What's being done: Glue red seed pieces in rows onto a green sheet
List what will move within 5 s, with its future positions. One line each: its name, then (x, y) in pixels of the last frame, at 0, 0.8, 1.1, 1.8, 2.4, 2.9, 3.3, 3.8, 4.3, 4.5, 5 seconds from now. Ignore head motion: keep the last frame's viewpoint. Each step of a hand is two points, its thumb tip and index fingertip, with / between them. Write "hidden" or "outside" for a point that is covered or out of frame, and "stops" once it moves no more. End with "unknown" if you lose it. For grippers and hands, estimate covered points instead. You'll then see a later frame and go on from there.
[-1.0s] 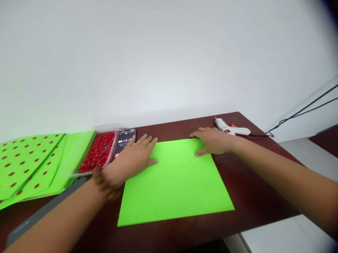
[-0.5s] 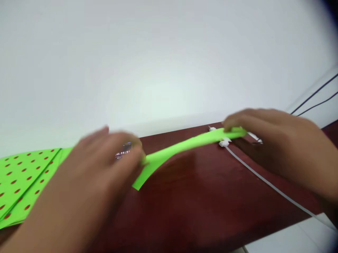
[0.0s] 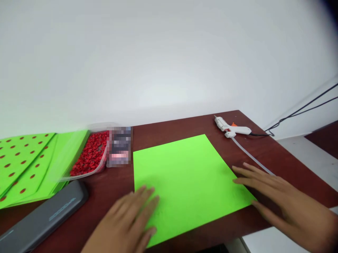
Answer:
plain bright green sheet: (184, 183) (180, 178) (181, 178) (184, 184) (187, 184) (187, 183) (186, 183) (180, 198) (192, 188) (191, 189) (188, 190)
left hand: (154, 226)/(160, 197) (155, 208)/(146, 167) (155, 207)/(148, 166) (173, 160)/(168, 143) (175, 168)/(169, 153) (175, 163)/(170, 158) (170, 163)/(168, 155) (183, 170)/(177, 158) (163, 178)/(160, 151) (155, 182)/(148, 160) (154, 176)/(151, 176)

